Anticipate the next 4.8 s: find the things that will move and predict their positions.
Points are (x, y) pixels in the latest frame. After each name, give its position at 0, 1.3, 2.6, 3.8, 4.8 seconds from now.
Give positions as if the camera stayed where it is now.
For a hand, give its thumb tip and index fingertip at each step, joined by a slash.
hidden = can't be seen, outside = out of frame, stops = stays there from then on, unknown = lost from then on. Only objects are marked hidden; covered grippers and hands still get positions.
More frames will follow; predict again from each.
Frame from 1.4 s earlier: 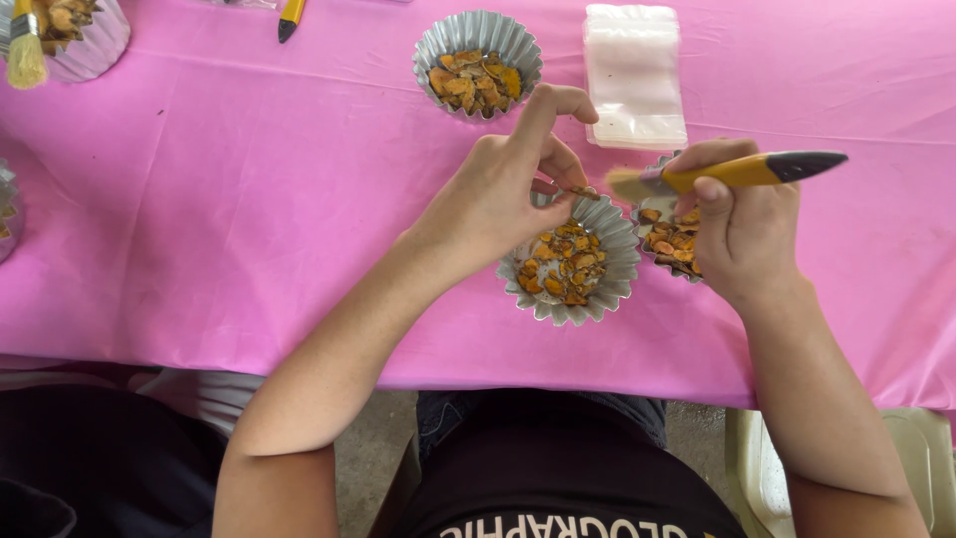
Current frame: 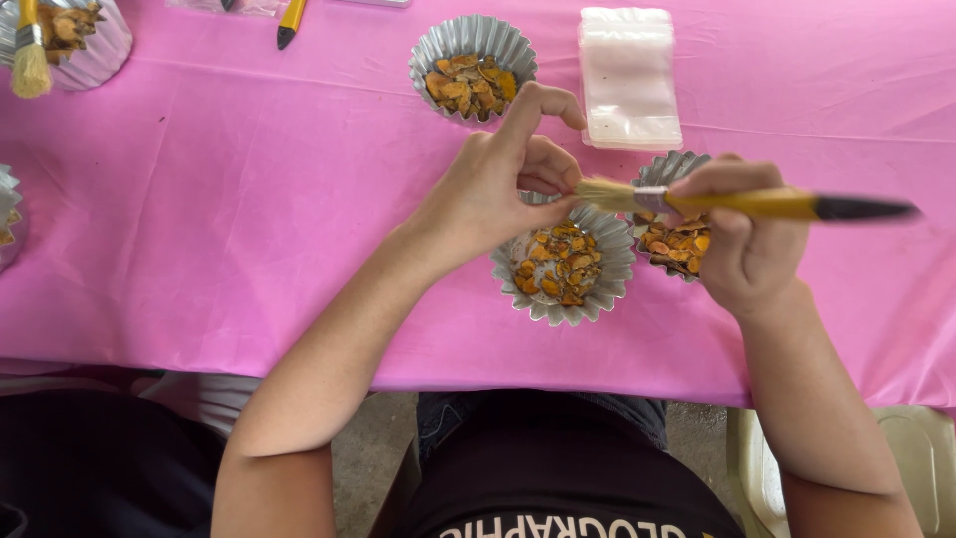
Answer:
yellow-handled paintbrush with black tip: (739, 203) (850, 154) (683, 259) (612, 223) (731, 200)
dried turmeric slice: hidden hidden (556, 188) (582, 213) (585, 175)
left hand: (581, 208)/(577, 140) (610, 213)/(584, 240) (556, 199)/(545, 148) (577, 203)/(575, 160) (576, 186)/(580, 173)
right hand: (728, 207)/(691, 183) (904, 194)/(848, 145) (677, 273)/(642, 226) (595, 222)/(588, 234) (734, 220)/(713, 186)

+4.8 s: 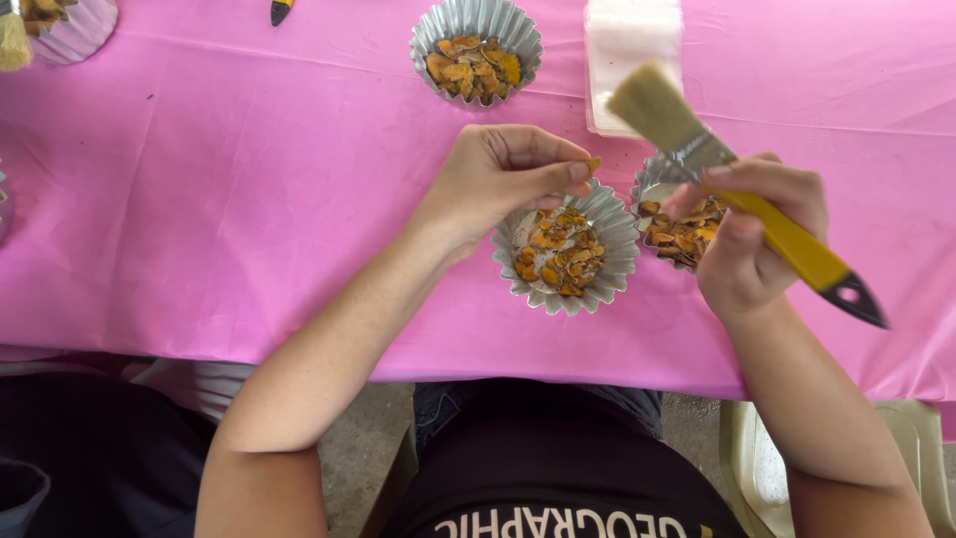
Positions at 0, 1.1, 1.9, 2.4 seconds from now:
yellow-handled paintbrush with black tip: (742, 193) (767, 227) (953, 114) hidden
dried turmeric slice: (593, 164) hidden (660, 205) (660, 205)
left hand: (583, 177)/(587, 163) (588, 185)/(593, 177) (637, 198)/(646, 199) (531, 249)/(563, 235)
right hand: (746, 214)/(724, 178) (755, 237)/(715, 207) outside/(912, 87) (952, 131)/(844, 152)

